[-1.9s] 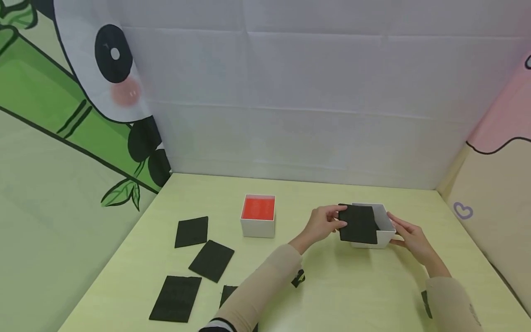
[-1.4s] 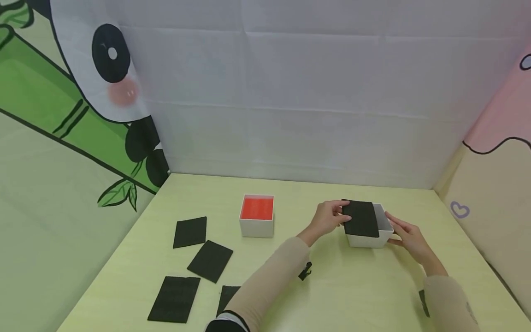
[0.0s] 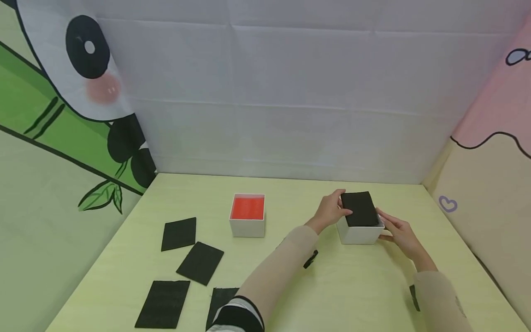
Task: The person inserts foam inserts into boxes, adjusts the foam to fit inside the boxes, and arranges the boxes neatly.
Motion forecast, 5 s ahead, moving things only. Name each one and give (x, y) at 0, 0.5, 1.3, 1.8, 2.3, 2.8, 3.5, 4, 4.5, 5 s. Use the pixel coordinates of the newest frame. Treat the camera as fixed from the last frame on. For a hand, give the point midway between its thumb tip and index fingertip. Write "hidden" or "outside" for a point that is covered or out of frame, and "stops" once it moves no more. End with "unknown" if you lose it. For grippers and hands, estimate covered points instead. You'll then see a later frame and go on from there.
black square foam insert: (359, 208) (361, 212) (361, 213) (363, 214) (364, 215) (362, 220) stops
left hand: (340, 200) (342, 204) (349, 211) (356, 217) (368, 226) (364, 227) (354, 231) (352, 232) (358, 223) (358, 218)

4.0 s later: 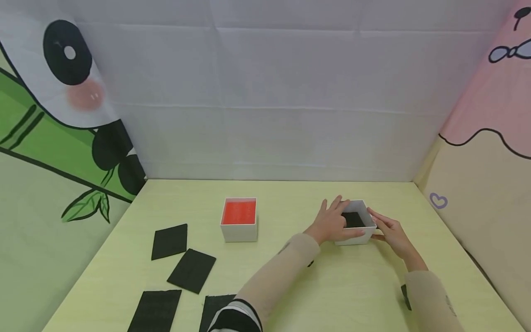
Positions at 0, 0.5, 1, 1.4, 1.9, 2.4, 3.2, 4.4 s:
left hand: (344, 233) (350, 224) (349, 219) (341, 221) (328, 222) (316, 225) (297, 236) (261, 262)

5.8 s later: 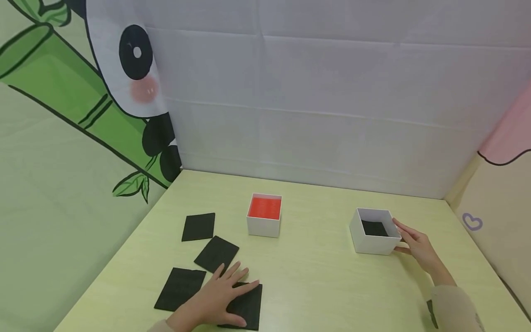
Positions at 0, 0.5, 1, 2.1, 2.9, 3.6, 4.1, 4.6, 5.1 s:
black square foam insert: (243, 306) (244, 305) (246, 302) (258, 289) (271, 283) (289, 280) (298, 271) (304, 265) (309, 256)
left hand: (247, 300) (245, 307) (247, 304) (250, 282) (267, 275) (282, 267) (285, 259) (292, 253) (296, 246)

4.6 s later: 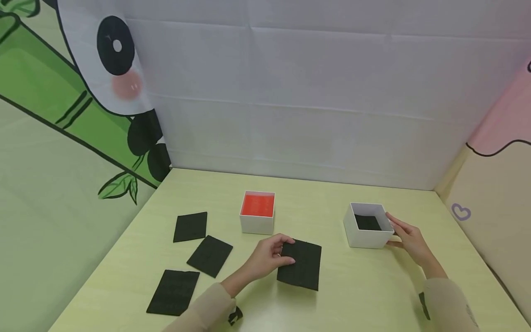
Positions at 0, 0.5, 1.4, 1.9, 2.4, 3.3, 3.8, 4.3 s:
black square foam insert: (300, 265) (305, 256) (324, 243) (337, 236) (342, 227) (357, 215) (362, 216) (366, 212)
left hand: (287, 251) (290, 244) (307, 233) (318, 226) (325, 218) (341, 208) (347, 208) (349, 203)

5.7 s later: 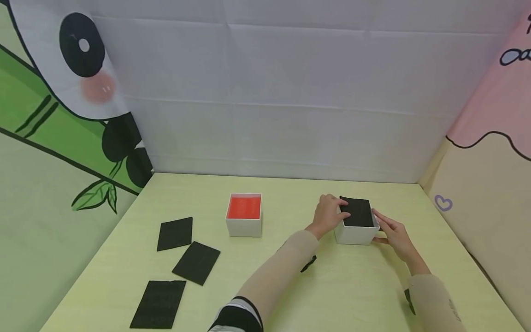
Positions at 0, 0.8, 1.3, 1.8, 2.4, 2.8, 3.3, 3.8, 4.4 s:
left hand: (341, 209) (347, 219) (347, 221) (352, 222) (364, 224) (364, 223) (359, 223) (359, 227) (356, 227)

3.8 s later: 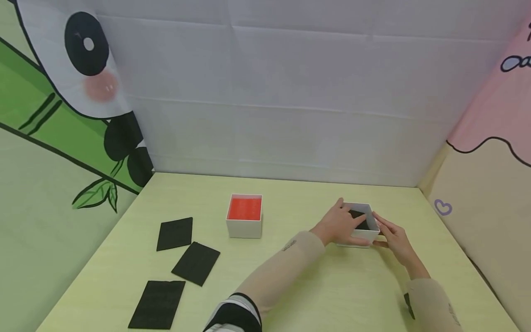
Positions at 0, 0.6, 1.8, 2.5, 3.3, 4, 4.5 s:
left hand: (359, 229) (356, 230) (355, 233) (357, 233) (346, 230) (333, 228) (326, 231)

